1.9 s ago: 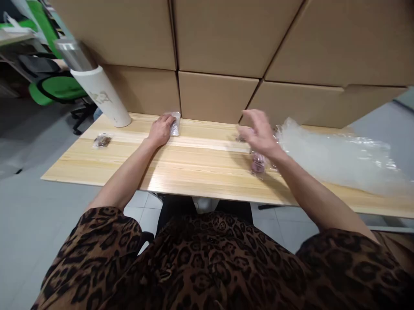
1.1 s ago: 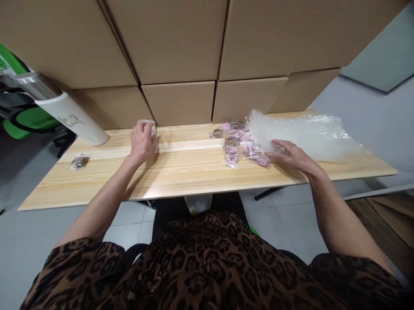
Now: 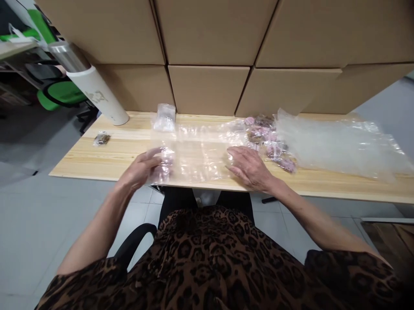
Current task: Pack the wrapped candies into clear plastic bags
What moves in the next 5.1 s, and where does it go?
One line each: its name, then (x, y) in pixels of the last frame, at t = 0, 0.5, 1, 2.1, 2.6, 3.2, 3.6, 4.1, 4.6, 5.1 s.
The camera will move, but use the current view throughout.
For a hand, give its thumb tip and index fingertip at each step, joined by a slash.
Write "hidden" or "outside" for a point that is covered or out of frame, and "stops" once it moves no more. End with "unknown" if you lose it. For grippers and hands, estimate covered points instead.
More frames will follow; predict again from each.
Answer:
clear plastic bag: (197, 155) (179, 161) (179, 161) (179, 161) (179, 161) (179, 161) (186, 163) (178, 165) (188, 164) (187, 165)
bunch of wrapped candies: (240, 128) (239, 129) (240, 116) (221, 152) (215, 160) (216, 153) (190, 147) (176, 149) (175, 146) (180, 152)
left hand: (163, 159)/(166, 149) (140, 161)/(123, 143) (205, 161)/(202, 144) (214, 143)/(221, 146) (217, 156)/(221, 154) (181, 155)/(169, 136) (145, 157)/(141, 156) (145, 135)/(159, 147) (164, 148)/(172, 143) (178, 144)/(179, 147)
right hand: (230, 167)/(222, 154) (239, 134)/(236, 126) (238, 123)/(237, 120) (223, 152)/(232, 155) (218, 157)/(220, 155) (213, 154)/(222, 153) (183, 143)/(194, 147) (173, 144)/(182, 147) (173, 140)/(181, 145) unknown

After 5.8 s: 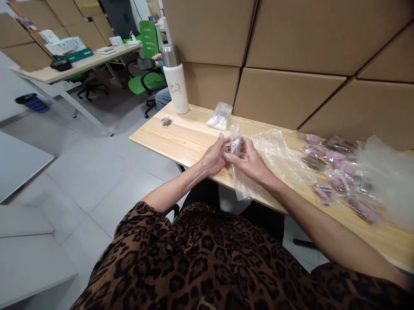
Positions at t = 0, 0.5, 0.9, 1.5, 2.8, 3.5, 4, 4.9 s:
clear plastic bag: (241, 162) (246, 158) (236, 137) (246, 147) (245, 144) (245, 132) (270, 112) (250, 131)
bunch of wrapped candies: (235, 146) (236, 149) (220, 137) (225, 140) (241, 136) (242, 120) (266, 105) (249, 132)
left hand: (234, 133)/(239, 139) (242, 141)/(242, 142) (233, 133)/(230, 132) (236, 134)/(235, 133) (253, 130)/(249, 126) (250, 112)/(249, 116) (273, 127)/(266, 124) (243, 126)/(236, 133)
right hand: (223, 154)/(230, 138) (239, 152)/(235, 146) (238, 162)/(242, 151) unknown

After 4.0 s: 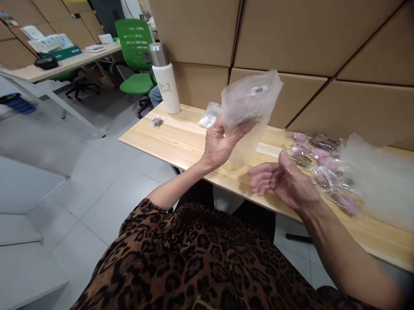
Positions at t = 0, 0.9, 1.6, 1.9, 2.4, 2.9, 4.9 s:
clear plastic bag: (250, 112) (239, 131) (224, 120) (225, 119) stops
bunch of wrapped candies: (246, 105) (238, 132) (223, 122) (225, 120) stops
clear plastic bag: hidden hidden outside outside outside (409, 184) (220, 153)
left hand: (256, 126)/(250, 124) (233, 125)/(226, 133) (222, 120)/(221, 115) (224, 117)/(223, 110) (235, 128)/(235, 116) (257, 139)/(259, 122) (184, 145)/(179, 126)
right hand: (277, 147)/(252, 173) (235, 127)/(239, 128) (227, 118)/(230, 116) (295, 133)/(300, 125) (345, 182)/(359, 174) (404, 195)/(400, 198) (302, 193)/(305, 177)

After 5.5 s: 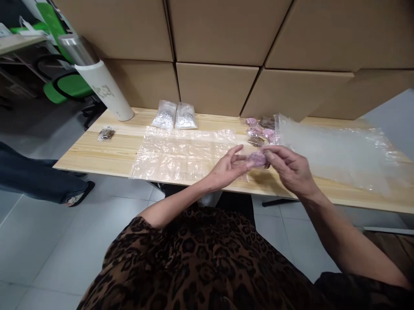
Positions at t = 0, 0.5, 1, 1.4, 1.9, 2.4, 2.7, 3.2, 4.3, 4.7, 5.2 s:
clear plastic bag: (184, 155) (184, 155) (184, 155) (184, 155) (184, 155) (184, 155) (184, 155) (193, 159) (187, 164) (197, 159) (186, 151)
pink wrapped candy: (257, 159) (230, 153) (235, 161) (234, 160) (245, 163) (249, 158) (252, 156) (255, 151) (186, 148) (190, 147) (186, 152)
brown wrapped candy: (256, 140) (249, 147) (240, 154) (234, 155) (244, 158) (256, 155) (257, 156) (251, 147) (183, 147) (187, 146) (183, 151)
left hand: (252, 162)/(247, 150) (234, 150)/(225, 152) (234, 147)/(238, 152) (238, 161)/(237, 150) (241, 161)/(239, 150) (207, 154)/(200, 137) (174, 149)/(163, 132) (143, 147)/(134, 143) (179, 147)/(173, 145) (185, 143)/(182, 143) (185, 142)/(182, 143)
right hand: (267, 153)/(260, 153) (257, 145)/(256, 140) (242, 154)/(240, 150) (241, 161)/(236, 149) (247, 166)/(242, 153) (258, 160)/(257, 157) (255, 157)/(259, 158) (250, 149)/(252, 146) (173, 146)/(185, 146) (175, 139)/(185, 145) (185, 164)/(180, 146)

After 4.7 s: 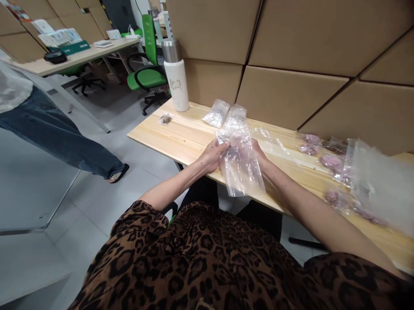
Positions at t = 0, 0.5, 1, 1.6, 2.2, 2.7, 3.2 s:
clear plastic bag: (241, 159) (231, 149) (236, 147) (254, 155) (255, 152) (242, 149) (242, 139)
pink wrapped candy: (234, 146) (228, 151) (230, 153) (241, 149) (236, 144) (233, 136) (237, 136)
brown wrapped candy: (234, 144) (228, 148) (231, 149) (240, 147) (235, 141) (233, 134) (237, 134)
left hand: (233, 141)/(229, 141) (233, 140)/(230, 140) (222, 133)/(238, 139) (242, 141)/(243, 143) (242, 137)/(240, 137) (246, 131)/(239, 132) (246, 135)/(244, 134)
right hand: (228, 134)/(232, 143) (228, 161)/(227, 143) (227, 167)/(230, 138) (252, 157)/(240, 148) (270, 136)/(280, 123) (251, 159)/(243, 150) (251, 167)/(237, 156)

